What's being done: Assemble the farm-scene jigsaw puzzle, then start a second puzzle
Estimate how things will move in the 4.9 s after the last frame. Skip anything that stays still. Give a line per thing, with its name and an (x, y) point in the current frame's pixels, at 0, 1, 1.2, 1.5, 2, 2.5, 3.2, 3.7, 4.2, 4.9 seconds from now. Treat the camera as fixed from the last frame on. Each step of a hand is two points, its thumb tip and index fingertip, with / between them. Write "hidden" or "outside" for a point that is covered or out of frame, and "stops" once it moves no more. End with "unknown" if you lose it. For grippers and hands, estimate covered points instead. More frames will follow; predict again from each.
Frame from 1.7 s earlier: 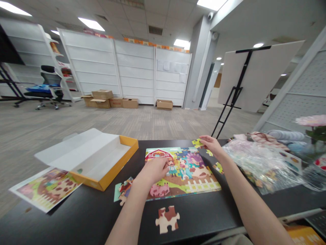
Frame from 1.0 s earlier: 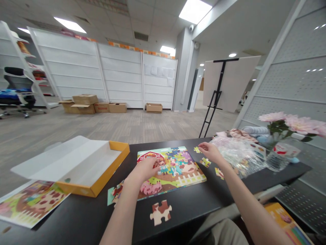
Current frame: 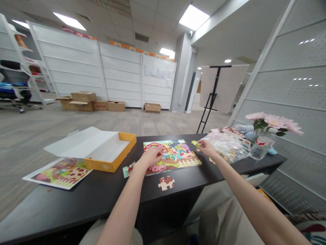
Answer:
lime-green patterned puzzle piece: (198, 146) (185, 144) stops
left hand: (160, 157)/(162, 156) (170, 148)/(170, 149) stops
right hand: (198, 148)/(198, 144) (184, 142)/(183, 143) (183, 142)/(183, 143) (182, 145)/(181, 143) (182, 147)/(180, 145) (182, 148)/(180, 145) (180, 147)/(180, 144) (183, 141)/(181, 143) (184, 142)/(181, 143) (182, 147)/(180, 144)

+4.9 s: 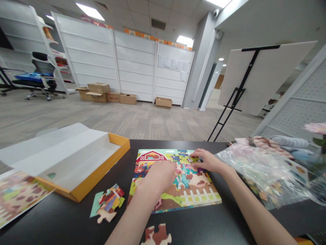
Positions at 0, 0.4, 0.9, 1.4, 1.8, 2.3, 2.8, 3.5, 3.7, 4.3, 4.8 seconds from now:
right hand: (192, 165)/(189, 158) (191, 164)/(189, 159) (190, 164)/(187, 156) (188, 164)/(183, 158) (190, 163)/(184, 157) (192, 163)/(187, 160) (193, 164)/(190, 159) (208, 158)/(208, 154) (206, 157)/(211, 156) (206, 160)/(205, 153) (205, 152)/(206, 150)

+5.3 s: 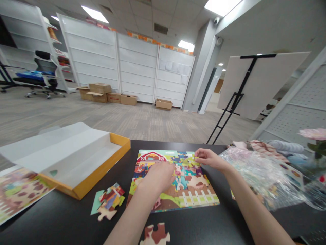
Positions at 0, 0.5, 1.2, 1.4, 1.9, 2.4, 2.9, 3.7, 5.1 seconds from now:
yellow-green puzzle piece: (195, 159) (190, 165) (182, 160) (178, 159) (177, 158) (176, 160) (177, 160) (177, 161) (174, 162)
brown-spotted puzzle piece with green edge: (233, 195) (233, 195) (233, 195) (233, 195) (233, 195) (233, 195) (233, 195) (233, 195) (251, 208)
left hand: (172, 174)/(172, 174) (172, 175)/(171, 174) (170, 174)/(169, 179) (168, 174)/(168, 180) (170, 175)/(169, 180) (174, 171)/(173, 169) (179, 174)/(175, 169) (179, 174)/(175, 168) (178, 171)/(175, 167)
right hand: (194, 160)/(196, 158) (192, 168)/(192, 164) (183, 160)/(185, 158) (179, 159)/(180, 157) (178, 160)/(176, 157) (181, 162)/(178, 158) (185, 165)/(182, 158) (183, 164)/(178, 158) (243, 204)/(238, 196)

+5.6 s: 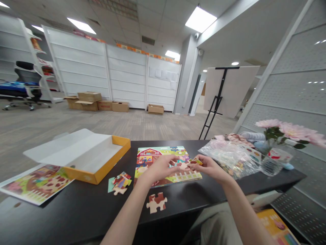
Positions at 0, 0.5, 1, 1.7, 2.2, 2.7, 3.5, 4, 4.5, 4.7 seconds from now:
brown-spotted puzzle piece with green edge: (195, 163) (178, 155) (200, 150) (188, 153) (186, 155) (185, 156) stops
red and purple barn puzzle piece: (122, 180) (122, 180) (122, 180) (122, 180) (122, 180) (122, 180) (127, 178) (134, 157) (164, 155) (166, 154)
left hand: (180, 168)/(180, 161) (175, 162)/(177, 150) (180, 174)/(177, 170) (180, 182)/(177, 171) (166, 160)/(165, 157) (135, 152)/(134, 151) (124, 183)/(128, 170) (137, 159)/(139, 156) (165, 151)/(162, 152) (168, 154)/(164, 153)
right hand: (193, 166)/(194, 165) (181, 160)/(180, 157) (204, 151)/(205, 151) (188, 156)/(188, 155) (186, 157)/(186, 156) (185, 157)/(185, 156) (185, 158)/(186, 157) (186, 157)/(186, 157) (183, 149)/(182, 151) (180, 149)/(181, 153)

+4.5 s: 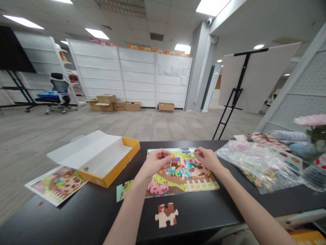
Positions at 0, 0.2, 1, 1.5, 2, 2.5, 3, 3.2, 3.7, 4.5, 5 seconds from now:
red and purple barn puzzle piece: (174, 161) (176, 160) (146, 156) (151, 162) stops
cream and green puzzle piece: (126, 191) (126, 191) (126, 191) (126, 191) (126, 191) (126, 191) (128, 192) (129, 191) (160, 162) (181, 169) (182, 171)
left hand: (175, 157)/(172, 157) (178, 159)/(174, 158) (142, 154)/(145, 152) (147, 162)/(151, 158) (148, 165)/(152, 160) (146, 167)/(152, 168) (130, 196)/(132, 178) (128, 197)/(131, 181) (164, 161)/(165, 158) (174, 171)/(179, 167) (177, 176)/(181, 176)
right hand: (195, 152)/(195, 153) (192, 153)/(193, 156) (192, 158)/(190, 153) (192, 159)/(190, 154) (191, 160)/(190, 156) (191, 160)/(190, 157) (191, 160)/(190, 158) (190, 160)/(190, 159) (191, 155)/(191, 155) (188, 171)/(185, 165) (188, 174)/(186, 170)

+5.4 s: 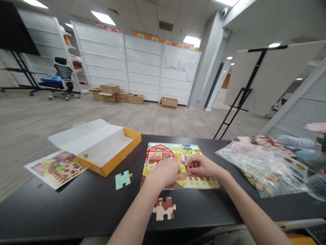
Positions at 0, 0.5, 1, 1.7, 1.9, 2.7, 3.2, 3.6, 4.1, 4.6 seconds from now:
mint-green puzzle piece: (123, 180) (123, 180) (125, 178) (125, 181) (127, 180) (184, 162) (194, 155) (189, 152) (187, 144) (188, 145)
left hand: (177, 174)/(178, 177) (177, 174)/(178, 177) (125, 180)/(132, 167) (123, 188)/(130, 173) (128, 181)/(130, 172) (176, 161)/(181, 157) (181, 161)/(182, 160) (177, 161)/(180, 158) (175, 168)/(175, 169) (176, 168)/(175, 168)
right hand: (188, 171)/(187, 170) (188, 165)/(188, 166) (188, 166)/(188, 167) (194, 152)/(195, 156) (195, 150)/(196, 154) (191, 153)/(190, 158) (188, 160)/(190, 159) (188, 155)/(186, 149) (190, 147)/(188, 143) (189, 148)/(186, 144)

